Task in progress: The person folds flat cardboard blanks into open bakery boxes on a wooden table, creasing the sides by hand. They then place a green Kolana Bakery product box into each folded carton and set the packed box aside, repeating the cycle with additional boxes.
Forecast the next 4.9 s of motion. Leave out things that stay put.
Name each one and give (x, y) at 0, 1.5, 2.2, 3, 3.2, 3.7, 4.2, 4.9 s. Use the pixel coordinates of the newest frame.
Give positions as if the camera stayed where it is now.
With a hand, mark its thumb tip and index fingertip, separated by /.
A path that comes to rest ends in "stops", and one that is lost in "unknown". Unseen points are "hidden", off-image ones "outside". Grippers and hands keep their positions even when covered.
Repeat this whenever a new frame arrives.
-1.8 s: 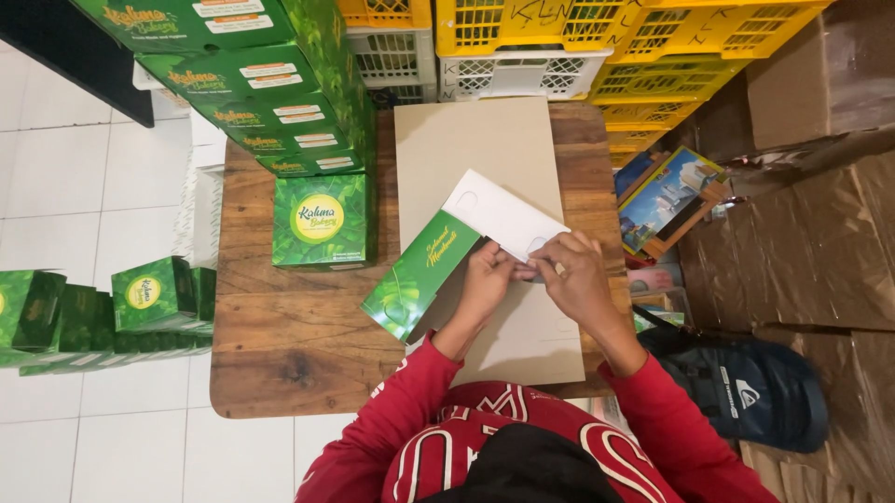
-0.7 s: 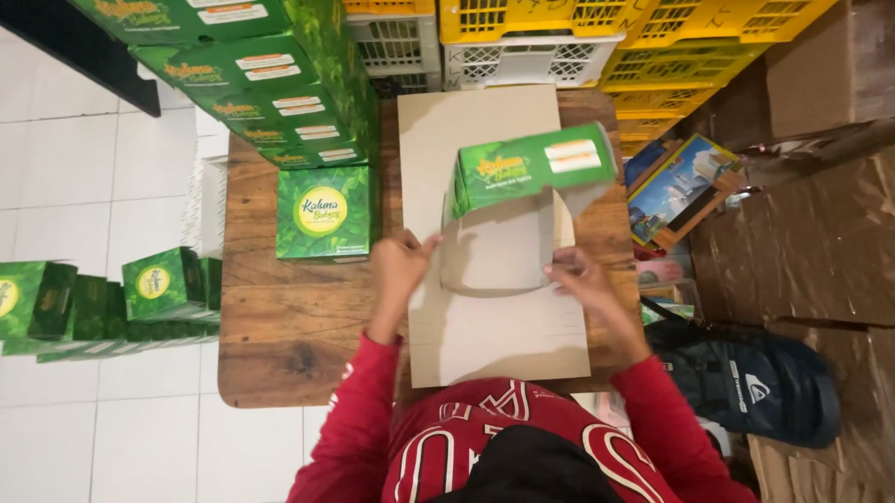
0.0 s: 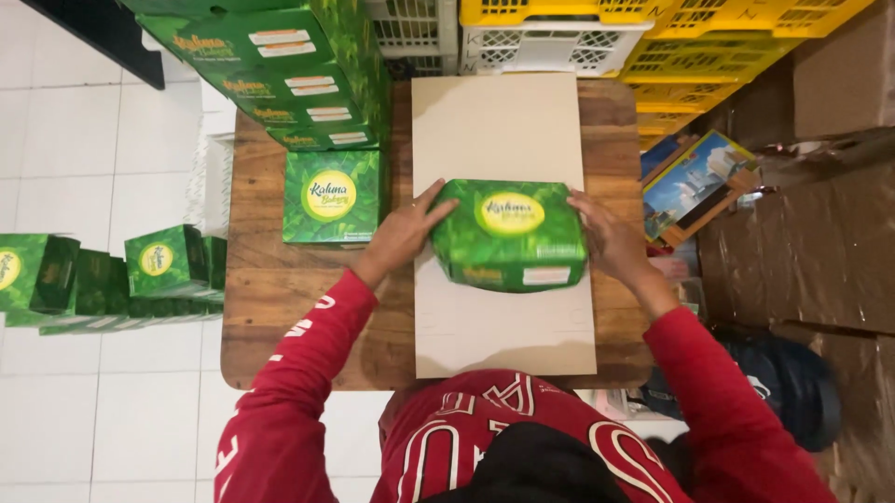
green Kaluna Bakery box: (509, 232) (511, 234) (510, 236) (504, 244) (477, 250) (304, 196) (316, 184) (311, 174)
left hand: (418, 226)/(456, 198) (469, 205)/(446, 182) (467, 209)/(448, 188) (459, 254)/(442, 226) (448, 255)/(427, 227) (272, 198)/(260, 177) (278, 189)/(286, 190) (486, 203)/(480, 182)
right hand: (575, 238)/(568, 197) (564, 202)/(571, 183) (561, 208)/(561, 191) (562, 262)/(556, 271) (535, 257)/(536, 235) (355, 196)/(371, 169) (359, 188)/(382, 165) (565, 154)/(582, 126)

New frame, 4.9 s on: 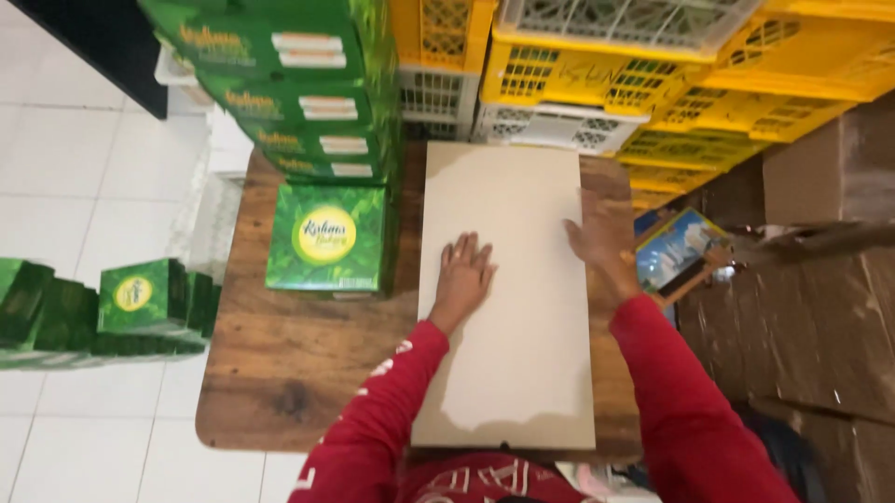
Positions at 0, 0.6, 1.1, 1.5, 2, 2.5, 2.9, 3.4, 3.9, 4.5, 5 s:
bunch of flat cardboard box blanks: (505, 291) (508, 285) (508, 284) (509, 285) (503, 297) (500, 303) (500, 297) (517, 319) (505, 335) (507, 334) (501, 339)
left hand: (493, 266)/(488, 245) (474, 162)/(485, 127) (475, 166)/(483, 134) (476, 157)/(487, 134) (503, 209)/(481, 179) (503, 229)/(491, 189) (524, 293)/(515, 258) (517, 336)/(516, 325) (510, 232)/(497, 245) (522, 238)/(506, 255) (478, 279)/(467, 266)
right hand: (568, 221)/(585, 196) (523, 184)/(515, 141) (521, 179)/(516, 138) (523, 172)/(517, 143) (504, 204)/(508, 180) (506, 206)/(499, 172) (489, 182)/(498, 163) (503, 363)/(480, 283) (485, 406)/(477, 335) (521, 257)/(525, 245) (519, 275)/(522, 267)

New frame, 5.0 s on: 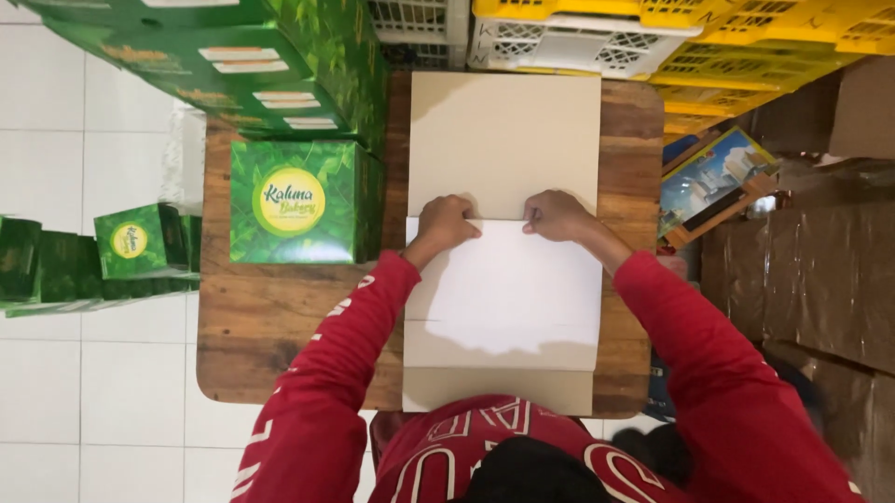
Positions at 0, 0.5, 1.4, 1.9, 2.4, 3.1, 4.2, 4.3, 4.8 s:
bunch of flat cardboard box blanks: (503, 300) (503, 298) (504, 232) (505, 247) (504, 230) (497, 207) (515, 219) (512, 213) (546, 170)
left hand: (479, 240)/(468, 225) (408, 233)/(449, 212) (478, 324)/(486, 290) (475, 318)/(484, 287) (509, 422)/(524, 350) (471, 341)/(471, 336) (397, 270)/(452, 242) (439, 267)/(461, 243) (445, 226)/(442, 198)
right hand: (525, 235)/(529, 226) (592, 254)/(577, 220) (591, 188)/(596, 188) (594, 281)/(594, 257) (587, 315)/(591, 286) (519, 345)/(516, 334) (585, 353)/(599, 334) (590, 343)/(606, 327) (650, 221)/(675, 171)

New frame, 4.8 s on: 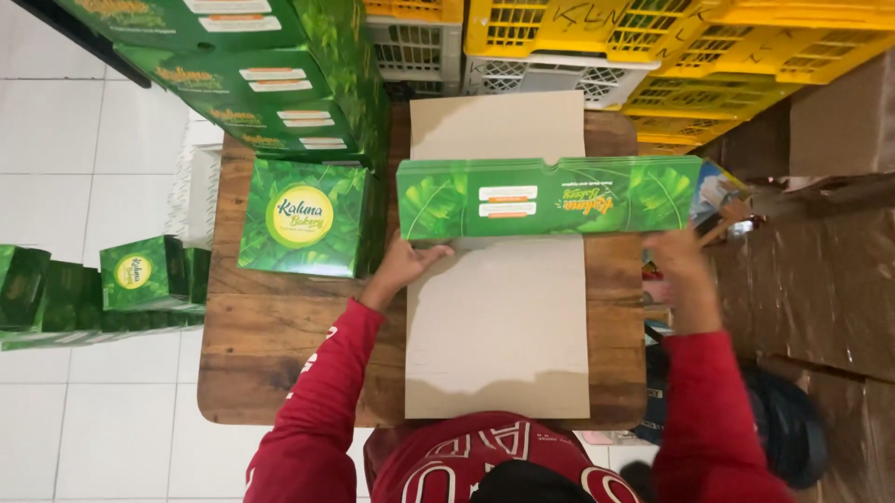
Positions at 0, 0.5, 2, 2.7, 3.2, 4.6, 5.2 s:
bunch of flat cardboard box blanks: (538, 193) (520, 189) (508, 258) (499, 245) (497, 239) (495, 249) (490, 247)
left hand: (447, 247)/(443, 222) (458, 226)/(448, 228) (415, 319)/(415, 297) (443, 329)/(423, 309) (489, 315)/(454, 282) (423, 342)/(420, 367) (436, 390)/(413, 371)
right hand: (636, 236)/(655, 191) (580, 203)/(589, 195) (603, 347)/(588, 336) (566, 329)/(570, 321) (535, 328)/(563, 296) (580, 344)/(578, 353) (558, 386)/(565, 382)

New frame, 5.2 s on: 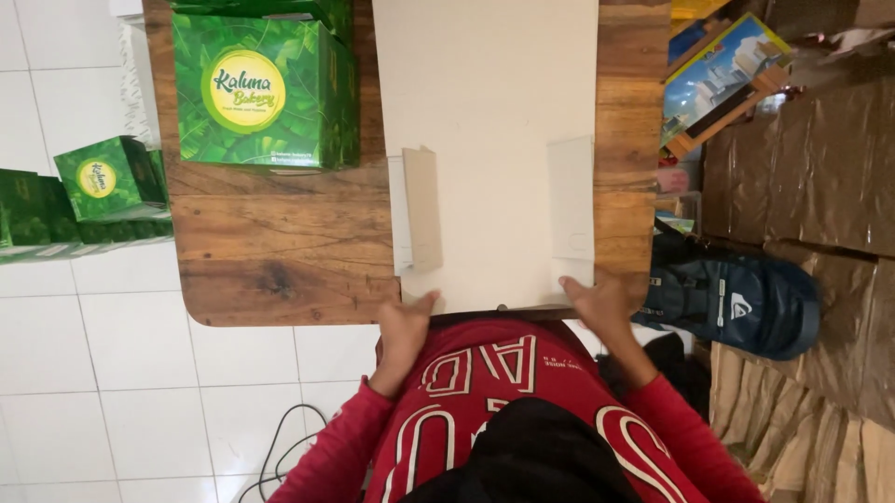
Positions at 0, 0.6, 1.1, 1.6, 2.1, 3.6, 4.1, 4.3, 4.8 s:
bunch of flat cardboard box blanks: (489, 129) (480, 118) (487, 125) (487, 127) (505, 142) (485, 125) (495, 130) (502, 130) (505, 124)
left hand: (434, 291)/(408, 273) (482, 292)/(456, 274) (498, 288)/(465, 278) (375, 256)/(366, 244) (367, 145)/(388, 153) (491, 150)/(467, 103) (383, 87)/(394, 98) (387, 76)/(383, 82) (454, 67)/(395, 44)
right hand: (563, 283)/(570, 278) (522, 285)/(542, 257) (506, 283)/(520, 255) (616, 240)/(615, 240) (593, 164)/(589, 153) (494, 153)/(518, 104) (584, 110)/(581, 90) (585, 125)/(587, 95) (583, 58)/(602, 47)

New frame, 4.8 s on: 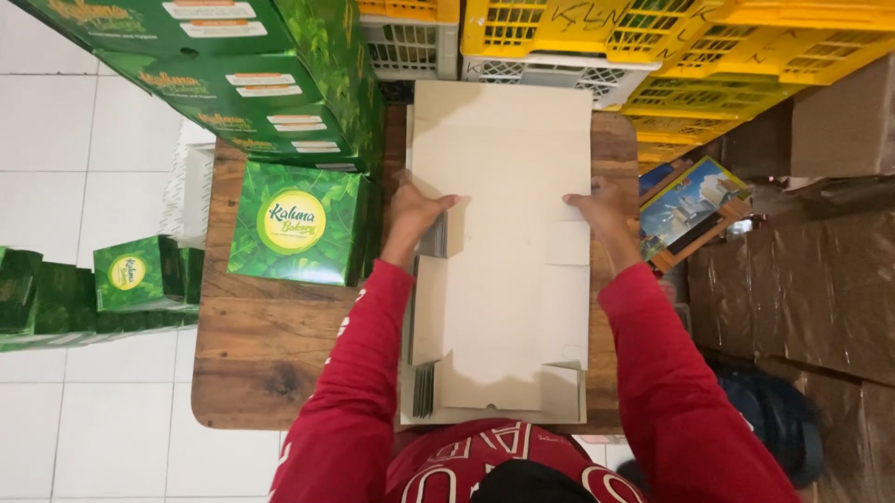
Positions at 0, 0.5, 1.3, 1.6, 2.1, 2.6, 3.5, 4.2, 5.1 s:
bunch of flat cardboard box blanks: (501, 243) (492, 237) (494, 238) (495, 240) (484, 235) (487, 240) (492, 235) (498, 255) (494, 251)
left hand: (459, 198)/(412, 177) (428, 214)/(401, 172) (446, 182)/(437, 171) (466, 190)/(435, 138) (483, 200)/(460, 148) (464, 161)/(451, 133) (471, 136)/(463, 102) (420, 141)/(381, 122) (418, 135)/(402, 124)
right hand: (564, 194)/(580, 186) (556, 182)/(575, 176) (552, 182)/(559, 164) (528, 183)/(557, 142) (476, 193)/(510, 155) (536, 135)/(535, 152) (497, 112)/(531, 75) (530, 121)/(547, 110) (525, 119)/(541, 104)

